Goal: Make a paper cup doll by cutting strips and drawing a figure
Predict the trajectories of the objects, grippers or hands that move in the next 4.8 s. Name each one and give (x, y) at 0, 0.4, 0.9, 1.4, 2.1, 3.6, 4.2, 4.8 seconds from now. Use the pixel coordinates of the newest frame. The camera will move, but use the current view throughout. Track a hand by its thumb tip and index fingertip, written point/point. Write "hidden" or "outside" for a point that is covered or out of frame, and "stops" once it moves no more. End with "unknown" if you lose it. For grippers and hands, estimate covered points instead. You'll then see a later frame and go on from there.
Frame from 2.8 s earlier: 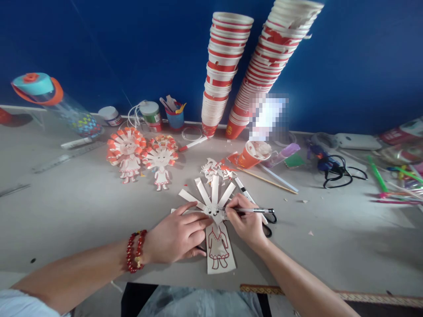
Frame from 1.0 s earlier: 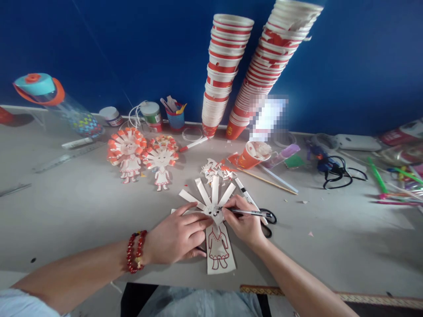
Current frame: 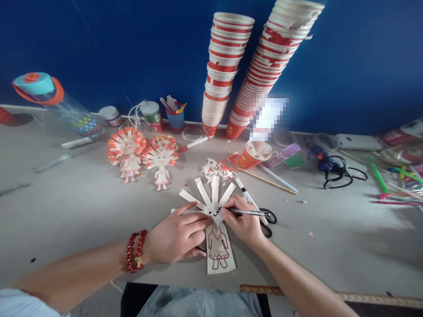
black gel pen: (245, 212) (249, 211) (256, 211) (280, 217) (274, 240) (276, 302) (250, 175) (203, 161)
black pen cap: hidden hidden (201, 250) (196, 245) (215, 228) (237, 301) (235, 170) (191, 161)
left hand: (208, 257)/(202, 240) (209, 258)/(202, 240) (207, 256)/(200, 242) (204, 250)/(200, 242) (230, 242)/(209, 229) outside/(226, 286) (202, 170)/(196, 169) (201, 172)/(203, 172)
right hand: (226, 208)/(227, 214) (229, 207)/(229, 212) (232, 204)/(231, 207) (248, 203)/(251, 202) (252, 239)/(250, 240) outside/(218, 284) (270, 184)/(267, 185) (252, 191)/(253, 194)

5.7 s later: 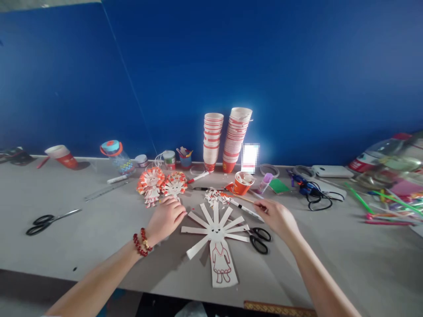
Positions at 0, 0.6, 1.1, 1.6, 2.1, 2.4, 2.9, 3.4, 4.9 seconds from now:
white marker with red end: (200, 176) (195, 179) (194, 233) (261, 297) (246, 254) (241, 238) (237, 239) (236, 238) (240, 238)
red marker cap: (190, 181) (188, 182) (196, 209) (218, 286) (189, 281) (208, 262) (206, 266) stops
left hand: (186, 210)/(186, 215) (200, 280)/(182, 280) (194, 234)/(197, 220) (230, 299)/(217, 287) (206, 288)/(190, 287) (212, 262)/(215, 254) (214, 271)/(213, 255) stops
right hand: (255, 205)/(254, 208) (192, 181)/(193, 175) (198, 223)/(197, 228) (225, 287)/(230, 295) unknown

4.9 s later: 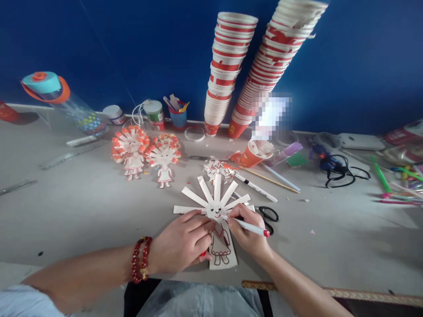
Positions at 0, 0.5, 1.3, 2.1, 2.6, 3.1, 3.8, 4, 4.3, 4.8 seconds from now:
right hand: (232, 218)/(233, 225) (235, 217)/(235, 224) (232, 217)/(234, 224) (228, 220)/(229, 225) (228, 219)/(229, 224) (234, 212)/(234, 214) (234, 219)/(237, 225) stops

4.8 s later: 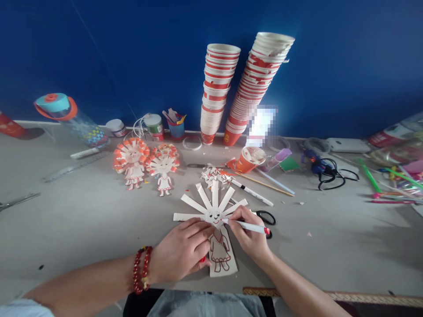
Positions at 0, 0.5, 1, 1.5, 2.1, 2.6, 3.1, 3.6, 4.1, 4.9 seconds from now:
white marker with red end: (247, 226) (246, 225) (246, 225) (246, 226) (246, 225) (246, 225) (247, 225) (252, 227) (236, 230) (237, 229)
right hand: (233, 219)/(236, 227) (232, 218)/(235, 227) (232, 218)/(235, 227) (233, 219)/(235, 227) (232, 217)/(234, 226) (232, 217)/(234, 226) (233, 218)/(236, 226) (236, 219)/(239, 227) (221, 222)/(223, 228) (221, 223)/(223, 228)

